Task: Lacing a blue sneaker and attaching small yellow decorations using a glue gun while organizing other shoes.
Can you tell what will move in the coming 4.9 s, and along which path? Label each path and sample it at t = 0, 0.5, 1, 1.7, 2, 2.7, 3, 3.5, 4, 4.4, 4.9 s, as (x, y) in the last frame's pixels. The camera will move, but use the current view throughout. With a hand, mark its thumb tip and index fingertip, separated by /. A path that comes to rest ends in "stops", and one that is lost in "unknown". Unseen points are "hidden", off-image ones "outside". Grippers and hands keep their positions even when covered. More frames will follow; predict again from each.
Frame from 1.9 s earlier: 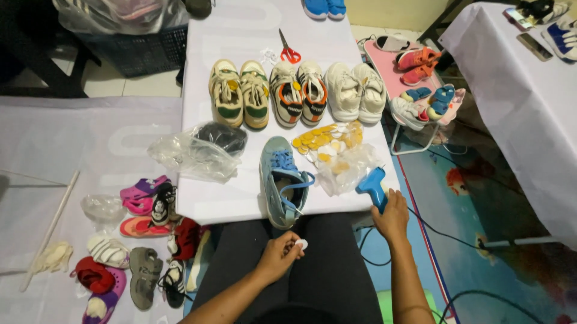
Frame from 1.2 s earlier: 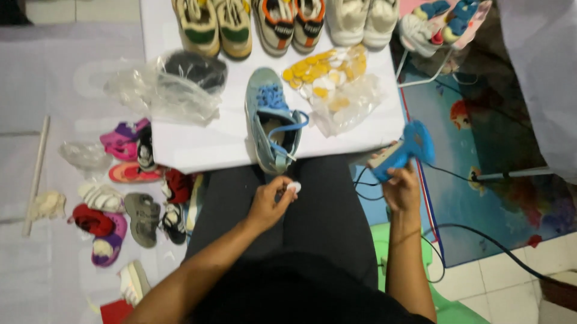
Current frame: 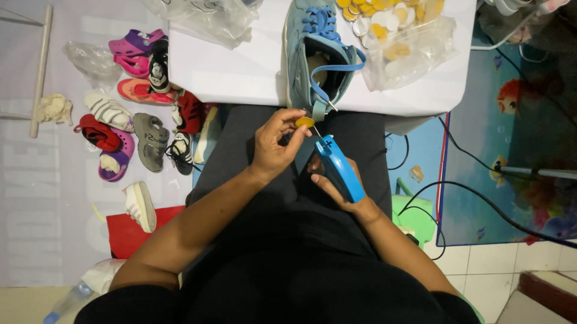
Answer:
blue tagging gun: (338, 168) (336, 169) (356, 173) (375, 185) (375, 187) (380, 188) (380, 192) (383, 194) (386, 200) (398, 202) (395, 183)
yellow and white round tag: (305, 122) (306, 127) (323, 121) (339, 108) (342, 111) (347, 114) (348, 115) (350, 116) (357, 122) (361, 128) (364, 135)
left hand: (303, 125)/(304, 110) (306, 130)/(304, 117) (316, 128)/(322, 118) (331, 110)/(330, 97) (337, 114)/(341, 96) (338, 119)/(343, 104) (338, 118)/(344, 106) (339, 119)/(348, 107) (345, 126)/(352, 125) (350, 132)/(355, 131) (352, 136)/(361, 136)
right hand: (313, 176)/(314, 171) (310, 179)/(311, 172) (319, 176)/(320, 170) (318, 180)/(319, 166) (318, 177)/(322, 169) (325, 177)/(325, 170) (325, 180)/(325, 172) (324, 180)/(322, 174) (320, 184)/(316, 180) (335, 196)/(326, 190) (338, 192)/(328, 182)

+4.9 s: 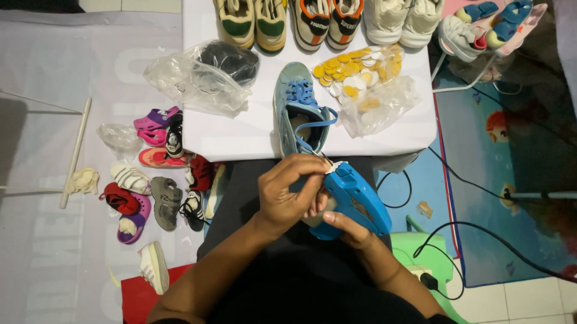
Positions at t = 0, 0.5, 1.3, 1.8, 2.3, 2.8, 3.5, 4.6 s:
blue tagging gun: (354, 199) (341, 201) (322, 196) (330, 182) (326, 185) (324, 186) (328, 189) (318, 183)
yellow and white round tag: (333, 167) (319, 174) (297, 180) (307, 162) (307, 157) (301, 165) (305, 166) (292, 157)
left hand: (325, 168)/(330, 167) (309, 179)/(314, 173) (295, 180)/(296, 177) (295, 181)/(301, 163) (301, 179)/(310, 156) (298, 174)/(293, 148) (303, 174)/(303, 172) (288, 156)/(286, 156)
right hand: (323, 217)/(316, 210) (317, 219)/(311, 213) (311, 213)/(304, 212) (326, 195)/(312, 196) (320, 198)/(306, 197) (321, 199)/(307, 200) (327, 204)/(311, 207) (318, 197)/(300, 196)

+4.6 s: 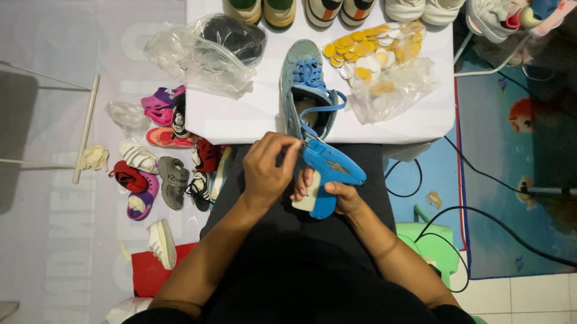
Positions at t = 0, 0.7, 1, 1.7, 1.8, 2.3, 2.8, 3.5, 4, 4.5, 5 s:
blue tagging gun: (329, 170) (336, 174) stops
yellow and white round tag: (303, 143) (294, 146) (297, 148) (299, 151) (299, 151) (297, 148) (297, 148) (297, 149) (296, 149) (310, 162) (309, 157)
left hand: (298, 142)/(297, 142) (290, 140)/(294, 133) (295, 143)/(299, 134) (296, 144)/(303, 138) (296, 144)/(304, 138) (295, 140)/(303, 137) (294, 140)/(302, 136) (295, 141)/(302, 138) (294, 142)/(302, 137) (308, 157)/(315, 148) (308, 152)/(313, 142)
right hand: (328, 185)/(310, 183) (340, 190)/(318, 190) (341, 192)/(319, 193) (345, 192)/(321, 193) (345, 192)/(321, 193) (345, 190)/(320, 192) (344, 191)/(321, 192) (343, 192)/(320, 193) (341, 192)/(319, 194) (343, 193)/(319, 194) (339, 189)/(318, 191)

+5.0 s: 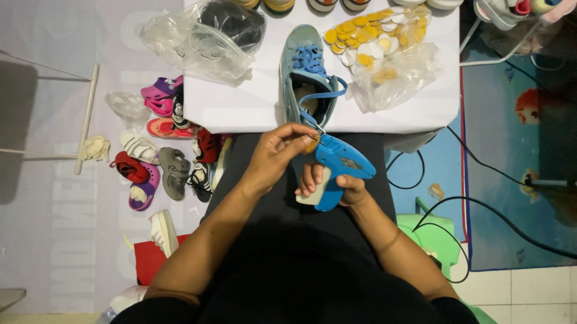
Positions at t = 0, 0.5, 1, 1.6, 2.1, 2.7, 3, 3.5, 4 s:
blue tagging gun: (339, 165) (336, 166) (351, 167) (378, 136) (364, 142) (357, 145) (400, 136) (414, 128) (409, 112)
yellow and white round tag: (312, 146) (311, 143) (318, 144) (316, 113) (320, 103) (323, 128) (290, 102) (300, 115) (307, 119)
left hand: (311, 140)/(316, 130) (309, 148)/(311, 140) (325, 152)/(329, 136) (309, 113)/(313, 101) (319, 107)/(323, 88) (320, 127)/(325, 120) (291, 103)/(289, 98) (302, 115)/(299, 111) (307, 119)/(304, 114)
right hand: (342, 179)/(320, 181) (331, 183)/(317, 184) (337, 188)/(323, 187) (385, 163)/(357, 169) (334, 174)/(332, 161) (329, 174)/(331, 168) (371, 149)/(381, 144) (413, 152)/(429, 134) (407, 136)/(429, 110)

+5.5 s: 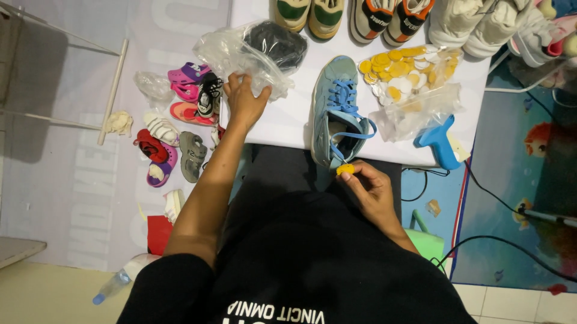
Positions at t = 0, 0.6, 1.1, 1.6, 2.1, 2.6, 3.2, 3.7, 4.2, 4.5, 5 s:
yellow and white round tag: (345, 169) (341, 170) (339, 171) (306, 146) (301, 147) (300, 130) (294, 109) (342, 98) (342, 107) (378, 93) (422, 96)
clear plastic bag of black strings: (252, 57) (258, 70) (257, 80) (263, 85) (263, 85) (287, 95) stops
thin black string: hidden hidden hidden hidden hidden hidden hidden (316, 110) (318, 118) (329, 108) (375, 110)
left hand: (270, 88)/(252, 79) (267, 110)/(260, 101) (269, 99)/(274, 97) (282, 147)/(283, 136) (251, 113)/(229, 70) (264, 89)/(257, 95) (270, 98)/(267, 106) (283, 115)/(264, 101) (308, 124)/(312, 120) (286, 108)/(292, 106) (300, 134)/(305, 127)
right hand: (340, 173)/(339, 178) (337, 174)/(335, 178) (337, 174)/(335, 178) (308, 147)/(306, 154) (303, 151)/(295, 151) (300, 134)/(296, 137) (295, 116)/(293, 115) (345, 104)/(339, 108) (342, 116)/(336, 115) (377, 101)/(371, 99) (420, 105)/(410, 103)

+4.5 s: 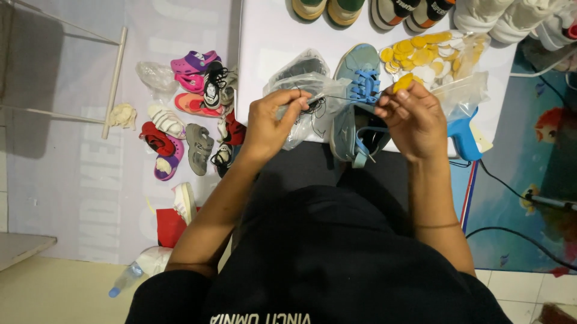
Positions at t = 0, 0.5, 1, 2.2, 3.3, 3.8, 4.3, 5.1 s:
yellow and white round tag: (403, 84) (460, 90) (479, 99) (463, 101) (458, 101) (455, 102) (453, 102) (450, 102)
thin black string: (350, 100) (406, 105) (432, 113) (418, 116) (414, 116) (413, 117) stops
left hand: (305, 100)/(311, 97) (316, 126)/(321, 119) (305, 132)/(304, 129) (304, 126)/(307, 124) (302, 129)/(323, 93) (313, 116)/(312, 113) (288, 91)/(304, 82) (315, 134)/(309, 99)
right hand: (402, 92)/(395, 90) (457, 99)/(447, 98) (477, 108)/(468, 107) (460, 110)/(449, 107) (455, 111)/(446, 107) (453, 111)/(443, 108) (451, 111)/(440, 110) (447, 111)/(438, 107)

